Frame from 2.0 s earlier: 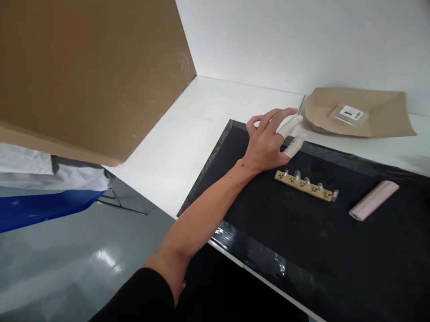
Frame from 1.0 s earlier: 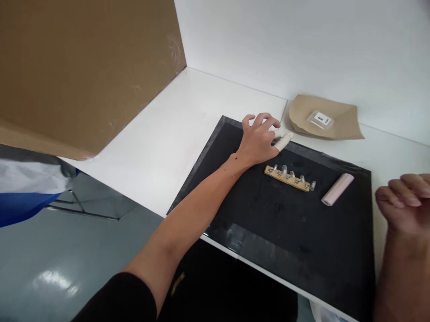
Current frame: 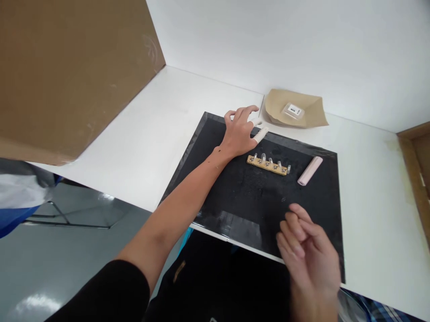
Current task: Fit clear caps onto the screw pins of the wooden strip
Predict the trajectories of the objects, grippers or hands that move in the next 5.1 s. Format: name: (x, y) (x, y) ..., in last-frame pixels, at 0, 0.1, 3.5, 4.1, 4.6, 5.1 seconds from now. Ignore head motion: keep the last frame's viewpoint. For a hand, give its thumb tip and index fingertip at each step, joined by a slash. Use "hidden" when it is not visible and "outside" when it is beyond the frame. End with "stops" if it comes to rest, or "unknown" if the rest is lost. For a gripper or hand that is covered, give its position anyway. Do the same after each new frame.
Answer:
right hand: (296, 221)/(293, 209) (270, 221)/(268, 212) (231, 170)/(226, 164) (363, 279)/(366, 272) (369, 244)/(411, 250) (352, 242)/(367, 226)

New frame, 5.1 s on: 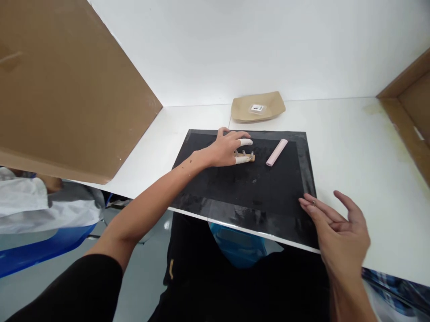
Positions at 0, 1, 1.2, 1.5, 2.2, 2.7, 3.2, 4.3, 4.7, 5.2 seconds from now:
left hand: (247, 156)/(250, 147) (224, 160)/(224, 153) (225, 158)/(225, 155) (228, 157)/(228, 154) (228, 156)/(228, 154) (230, 162)/(228, 144) (237, 160)/(238, 152) (238, 156)/(239, 153) (237, 155)/(234, 154) (235, 154)/(233, 154)
right hand: (309, 204)/(333, 191) (301, 201)/(309, 200) (300, 201)/(308, 199) (298, 200)/(308, 199) (296, 198)/(306, 199) (295, 199)/(305, 198) (297, 199)/(306, 197) (301, 202)/(306, 199) stops

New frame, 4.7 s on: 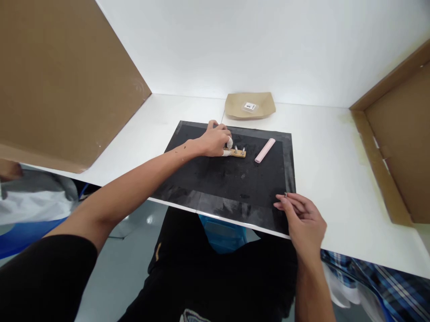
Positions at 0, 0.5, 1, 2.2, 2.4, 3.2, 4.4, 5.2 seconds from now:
left hand: (228, 151)/(225, 150) (226, 150)/(224, 149) (226, 149)/(227, 149) (210, 193)/(214, 168) (204, 197)/(201, 178) (205, 193)/(191, 168) (316, 291)/(315, 235) (289, 251)/(294, 228)

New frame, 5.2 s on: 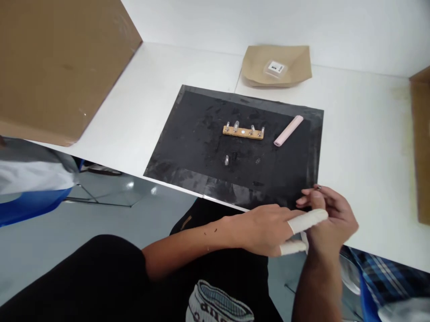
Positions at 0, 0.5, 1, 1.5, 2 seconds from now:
clear cap on a small metal pin: (227, 160) (227, 160) (229, 159) (250, 179) (247, 188)
left hand: (305, 245)/(312, 222) (222, 176)/(221, 160) (227, 164)/(228, 160) (246, 178)/(249, 176) (243, 188)/(247, 185)
right hand: (313, 191)/(318, 187) (308, 187)/(316, 184) (309, 185)/(315, 182) (320, 187)/(323, 182) unknown

